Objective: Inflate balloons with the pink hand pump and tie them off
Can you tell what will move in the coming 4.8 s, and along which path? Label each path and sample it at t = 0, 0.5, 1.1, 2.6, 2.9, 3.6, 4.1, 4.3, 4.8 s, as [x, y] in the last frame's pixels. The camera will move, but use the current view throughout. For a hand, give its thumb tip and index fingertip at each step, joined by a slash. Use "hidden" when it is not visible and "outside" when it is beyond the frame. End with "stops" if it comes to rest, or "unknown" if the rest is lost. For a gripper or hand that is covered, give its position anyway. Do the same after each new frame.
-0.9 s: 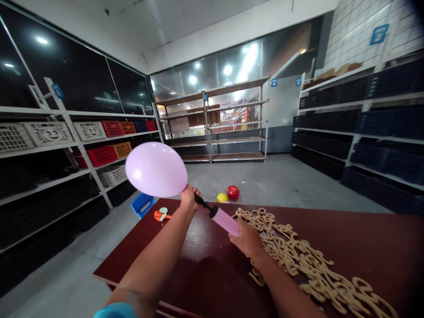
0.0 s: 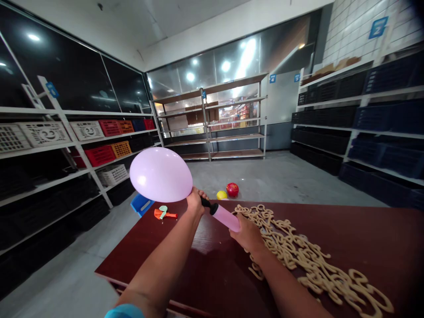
light purple balloon: [161, 174] [131, 162] [159, 174] [168, 196] [178, 198] [195, 183] [234, 200] [235, 192] [259, 190]
pink hand pump: [225, 217] [223, 216] [223, 217] [238, 229] [257, 236] [288, 241] [282, 240] stops
left hand: [197, 185]/[197, 193] [174, 171]/[174, 178] [196, 182]/[194, 191] [203, 201]/[201, 209] [211, 203]/[209, 212] [216, 209]/[210, 214] [236, 235]/[233, 225] [239, 231]/[235, 235] [235, 220]/[235, 228]
right hand: [233, 229]/[234, 219] [234, 229]/[234, 220] [234, 229]/[234, 220] [224, 234]/[222, 211] [229, 232]/[225, 220] [254, 221]/[253, 215] [224, 232]/[225, 217] [228, 225]/[226, 217] [235, 216]/[228, 212]

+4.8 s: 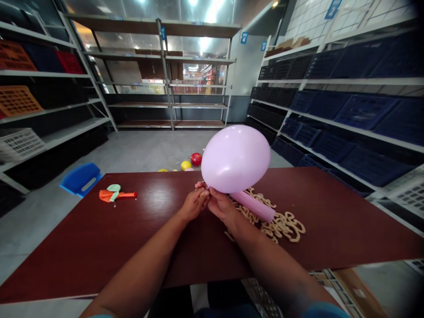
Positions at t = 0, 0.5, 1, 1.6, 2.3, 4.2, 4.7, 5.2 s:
light purple balloon: [235, 159] [204, 153] [180, 150] [186, 155] [201, 155] [183, 158] [204, 155] [196, 155]
left hand: [209, 193]/[208, 200] [191, 183]/[189, 190] [180, 179]/[180, 182] [182, 179]/[182, 183] [194, 185]/[196, 190] [187, 183]/[185, 188] stops
right hand: [209, 188]/[200, 184] [209, 188]/[209, 180] [213, 192]/[204, 189] [216, 183]/[217, 178] [203, 197]/[199, 197] [196, 183]/[193, 183] [191, 187]/[188, 185] [191, 187]/[192, 190]

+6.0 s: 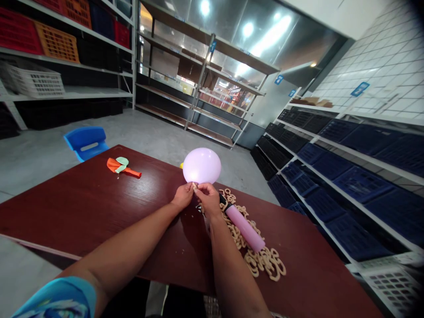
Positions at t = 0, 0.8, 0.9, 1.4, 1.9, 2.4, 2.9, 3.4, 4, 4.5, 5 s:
light purple balloon: [202, 166] [205, 162] [204, 161] [205, 160] [204, 160] [206, 163] [203, 162] [191, 171] [193, 166] [207, 165] [212, 173]
left hand: [194, 184]/[198, 186] [196, 185]/[198, 191] [197, 186]/[199, 191] [195, 184]/[196, 187] [195, 186]/[196, 190] [195, 187]/[196, 191] [200, 185]/[198, 191] [207, 198]/[201, 202] [202, 193]/[198, 199] [196, 181]/[194, 186] [183, 172]/[181, 166]
right hand: [196, 189]/[198, 188] [199, 188]/[201, 191] [201, 188]/[202, 190] [197, 188]/[197, 186] [198, 188]/[199, 186] [197, 188]/[198, 187] [204, 185]/[204, 188] [210, 185]/[210, 188] [209, 184]/[208, 186] [199, 190]/[199, 187] [199, 190]/[200, 188]

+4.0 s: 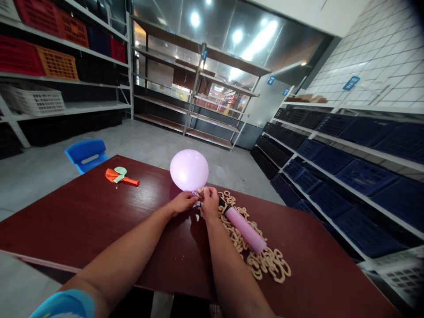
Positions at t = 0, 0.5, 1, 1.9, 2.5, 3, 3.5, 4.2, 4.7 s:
light purple balloon: [189, 170] [204, 169] [210, 176] hidden hidden hidden hidden hidden hidden
pink hand pump: [243, 227] [243, 227] [243, 227] [243, 227] [243, 227] [243, 227] [243, 227] [234, 212] [213, 223]
pale green balloon: [121, 171] [121, 171] [121, 171] [124, 164] [189, 189] [192, 189] [184, 190] [175, 188] [172, 188]
left hand: [199, 197]/[197, 203] [194, 185]/[193, 191] [181, 177]/[179, 172] [125, 161]/[125, 165] [192, 189]/[189, 191] [187, 187]/[192, 192] [189, 186]/[195, 192] [186, 190]/[185, 184] [181, 186]/[180, 182]
right hand: [206, 188]/[206, 189] [198, 194]/[198, 191] [197, 195]/[199, 192] [195, 194]/[196, 191] [191, 192]/[193, 192] [193, 192]/[192, 195] [186, 194]/[186, 199] [235, 221]/[242, 212] [217, 234]/[219, 217]

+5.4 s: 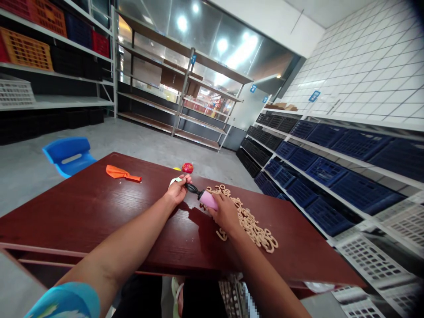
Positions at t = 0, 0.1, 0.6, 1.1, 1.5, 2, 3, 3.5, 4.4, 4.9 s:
pink hand pump: [207, 200] [204, 197] [196, 194] [197, 194] [199, 188] [205, 186] [205, 184] [208, 183] [203, 187] [200, 186]
pale green balloon: [176, 180] [173, 178] [164, 177] [162, 176] [169, 156] [180, 125] [191, 105] [201, 134] [175, 125] [167, 119]
left hand: [186, 179]/[183, 175] [183, 177]/[181, 174] [175, 174]/[176, 173] [176, 175]/[176, 169] [185, 155]/[184, 152] [195, 144]/[193, 143] [193, 119]/[195, 123] [208, 152]/[206, 152] [194, 147]/[190, 147] [189, 142]/[185, 142]
right hand: [210, 208]/[211, 195] [205, 205]/[207, 191] [198, 203]/[200, 189] [198, 207]/[206, 185] [205, 199]/[210, 192] [206, 197]/[212, 190] [206, 195]/[212, 189] [207, 194]/[213, 189] [204, 197]/[211, 191] [204, 195]/[208, 190]

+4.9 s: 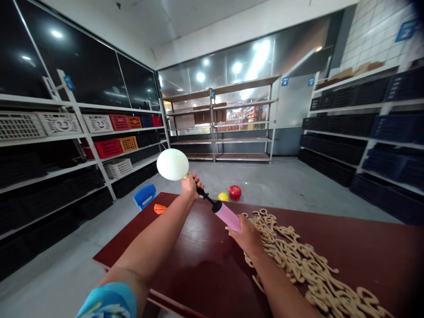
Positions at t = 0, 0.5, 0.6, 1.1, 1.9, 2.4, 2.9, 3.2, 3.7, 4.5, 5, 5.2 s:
pale green balloon: [173, 164] [173, 164] [183, 170] [164, 161] [184, 167] [165, 158] [183, 169] [157, 151] [186, 166] [165, 159] [169, 153] [145, 137]
left hand: [196, 175]/[193, 176] [200, 176]/[196, 178] [207, 183]/[203, 184] [192, 173]/[189, 173] [207, 184]/[204, 184] [194, 173]/[191, 173] [206, 183]/[204, 184] [186, 166]/[183, 169] [206, 183]/[203, 185] [197, 173]/[194, 175] [198, 170]/[195, 173] [182, 160]/[179, 161]

